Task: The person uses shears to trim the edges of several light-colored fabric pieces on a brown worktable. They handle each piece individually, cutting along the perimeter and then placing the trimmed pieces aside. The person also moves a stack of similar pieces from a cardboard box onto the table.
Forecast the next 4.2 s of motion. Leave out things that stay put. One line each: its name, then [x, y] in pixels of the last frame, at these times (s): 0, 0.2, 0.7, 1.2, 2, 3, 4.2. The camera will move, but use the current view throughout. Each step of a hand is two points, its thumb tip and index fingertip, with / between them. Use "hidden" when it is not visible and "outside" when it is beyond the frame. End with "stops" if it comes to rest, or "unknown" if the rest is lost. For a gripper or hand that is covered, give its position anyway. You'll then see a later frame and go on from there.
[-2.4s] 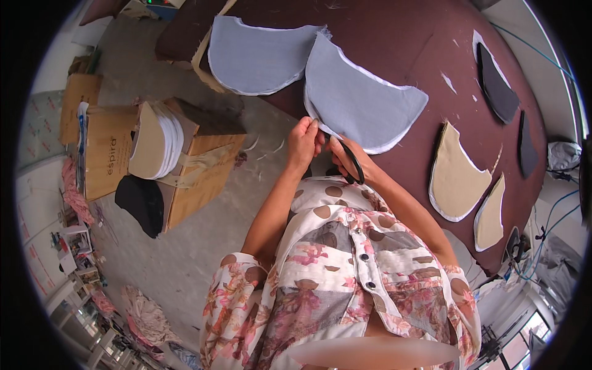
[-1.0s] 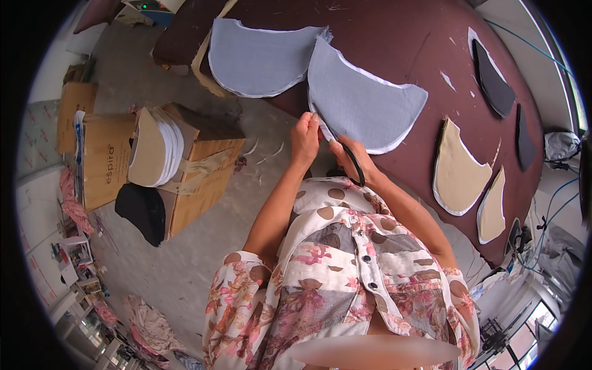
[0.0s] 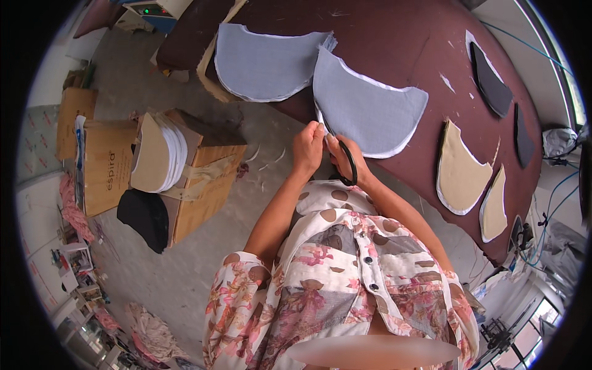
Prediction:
black-handled shears: [335, 141] [333, 136] [335, 167] [376, 184] [367, 166] [354, 164] [349, 161]
white fabric trimming strip: [321, 121] [321, 123] [297, 158] hidden hidden hidden hidden
left hand: [321, 124]/[320, 137] [321, 127]/[320, 139] [291, 146]/[284, 155] [333, 138]/[335, 144] [335, 143]/[338, 148] [327, 145]/[332, 150] [324, 133]/[323, 142]
right hand: [329, 135]/[330, 151] [327, 129]/[326, 147] [321, 167]/[341, 159] [369, 189]/[374, 184] [364, 169]/[368, 173] [347, 172]/[353, 167] [342, 166]/[352, 168]

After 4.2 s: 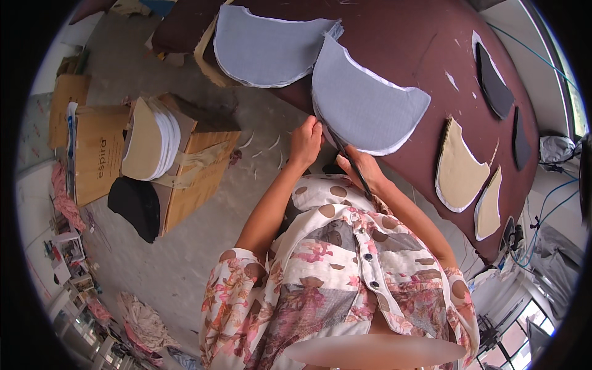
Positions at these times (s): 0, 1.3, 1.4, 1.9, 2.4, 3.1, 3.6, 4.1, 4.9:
black-handled shears: [344, 153] [344, 143] [343, 141] [342, 126] [342, 169] [372, 190] [375, 200] [375, 208] [350, 168]
stack of gray-blue curved fabric pieces: [365, 105] [378, 108] [378, 108] [381, 109] [381, 109] [335, 100] [347, 105] [327, 92] [342, 95]
white fabric trimming strip: [327, 135] [337, 131] [336, 131] [325, 129] [292, 142] hidden hidden hidden hidden
left hand: [319, 122]/[318, 132] [331, 125]/[329, 138] [330, 126]/[328, 139] [321, 135]/[324, 147] [298, 149]/[291, 148] [316, 110]/[298, 100] [328, 91]/[327, 75] [302, 64]/[293, 52] [308, 119]/[307, 129]
right hand: [336, 158]/[347, 160] [336, 135]/[336, 146] [333, 132]/[334, 146] [334, 120]/[335, 138] [330, 178]/[348, 167] [365, 201]/[373, 186] [367, 210]/[376, 197] [365, 213]/[371, 198] [346, 173]/[349, 182]

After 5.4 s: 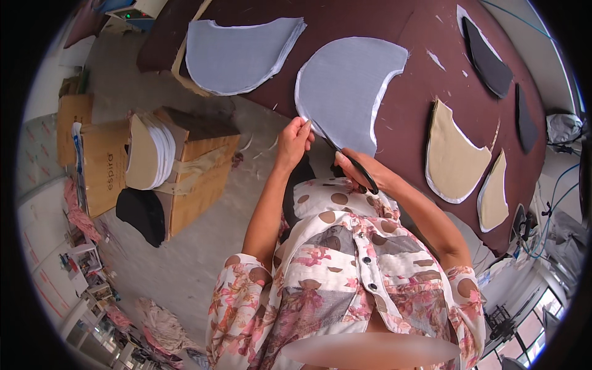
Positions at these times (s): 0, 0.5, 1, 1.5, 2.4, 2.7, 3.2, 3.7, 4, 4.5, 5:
black-handled shears: [342, 154] [340, 153] [331, 143] [327, 139] [330, 145] [332, 145] [331, 143] [338, 148] [341, 149] [346, 148] [349, 145]
stack of gray-blue curved fabric pieces: [343, 91] [341, 90] [341, 89] [342, 89] [350, 93] [350, 92] [354, 95] [362, 97] [369, 97] [374, 97] [380, 98]
white fabric trimming strip: hidden hidden hidden hidden [313, 127] [317, 127] [318, 127] [326, 131] [330, 132] [337, 129] [344, 133]
left hand: [310, 122]/[310, 130] [306, 121]/[308, 130] [305, 119]/[308, 129] [306, 119]/[308, 128] [305, 117]/[306, 130] [308, 112]/[304, 122] [310, 115]/[311, 127] [320, 120]/[320, 132] [323, 110]/[316, 121] [329, 110]/[328, 123] [336, 119]/[333, 133]
right hand: [335, 154]/[344, 170] [331, 158]/[345, 165] [325, 143]/[333, 156] [323, 135]/[324, 155] [322, 144]/[327, 155] [324, 143]/[328, 157] [326, 140]/[325, 154] [330, 142]/[327, 155] [333, 148]/[336, 160] [339, 138]/[332, 153] [343, 139]/[335, 151]

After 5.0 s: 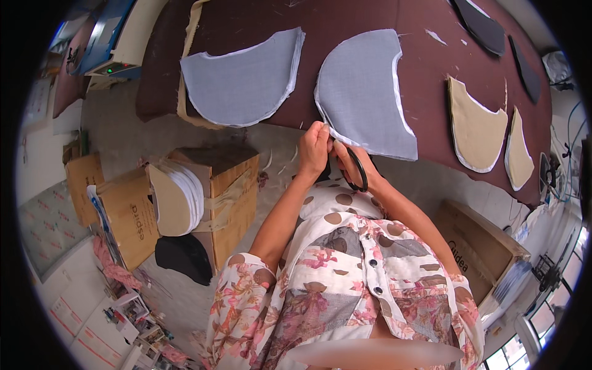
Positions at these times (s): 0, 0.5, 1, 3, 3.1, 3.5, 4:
black-handled shears: [345, 147] [353, 154] [343, 147] [332, 129] [332, 129] [341, 168] [384, 170]
white fabric trimming strip: [338, 136] [339, 141] [336, 137] [346, 120] [346, 120] [306, 162] hidden
left hand: [326, 125]/[328, 139] [326, 119]/[323, 130] [319, 118]/[322, 130] [320, 114]/[319, 123] [320, 114]/[319, 123] [293, 142]/[291, 148] [340, 151]/[341, 151]
right hand: [336, 143]/[335, 157] [344, 148]/[345, 163] [332, 141]/[335, 157] [329, 119]/[332, 150] [329, 118]/[332, 149] [327, 170]/[346, 157] [377, 187]/[386, 168]

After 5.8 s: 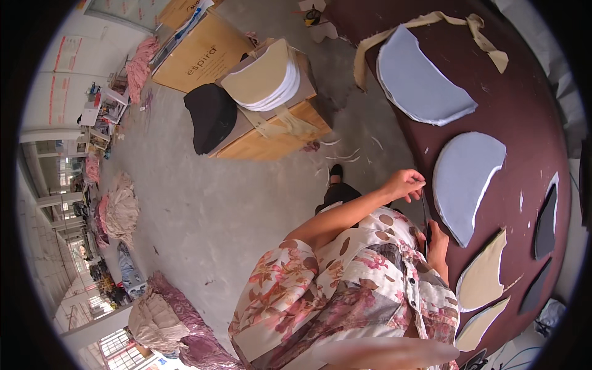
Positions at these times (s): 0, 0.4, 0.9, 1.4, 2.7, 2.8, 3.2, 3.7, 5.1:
black-handled shears: [426, 222] [426, 232] [418, 233] [457, 256] [424, 284] [421, 287] [396, 328] [370, 350] outside
stack of gray-blue curved fabric pieces: [462, 180] [462, 180] [462, 180] [487, 198] [472, 171] [470, 165] [496, 250] stops
left hand: [424, 183]/[422, 182] [399, 174]/[398, 172] [397, 174]/[396, 173] [483, 177]/[489, 156] [488, 150]/[482, 138] [485, 140]/[483, 129] [511, 246]/[520, 236] [418, 368]/[419, 369] outside
right hand: [417, 231]/[427, 222] [415, 233]/[426, 225] [410, 235]/[420, 229] [455, 252]/[456, 251] [434, 279]/[428, 282] [433, 283]/[428, 286] [406, 326]/[402, 327] [377, 348]/[372, 350] outside

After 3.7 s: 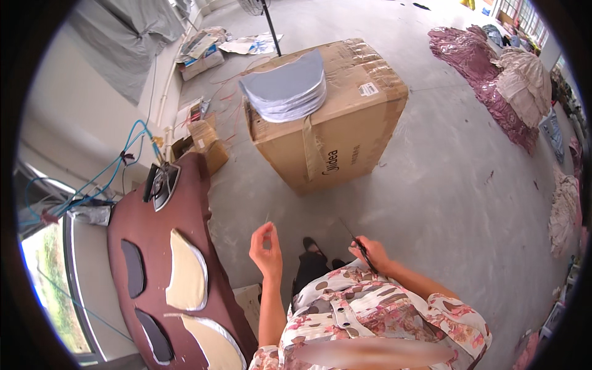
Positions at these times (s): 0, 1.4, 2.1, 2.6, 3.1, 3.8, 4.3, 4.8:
black-handled shears: [360, 246] [330, 126] [308, 119] [305, 117] [296, 120] [289, 121] [288, 120] [283, 122]
left hand: [273, 230]/[270, 225] [271, 115]/[275, 122] [275, 118]/[281, 124] [275, 118]/[282, 122] [274, 120]/[281, 124] [271, 120]/[278, 126] [267, 120]/[270, 127] [268, 119]/[272, 126]
right hand: [350, 250]/[356, 240] [333, 130]/[333, 132] [306, 118]/[311, 130] [302, 118]/[314, 125] [295, 117]/[303, 133] [287, 119]/[295, 134] [287, 114]/[295, 136] [283, 117]/[289, 137]

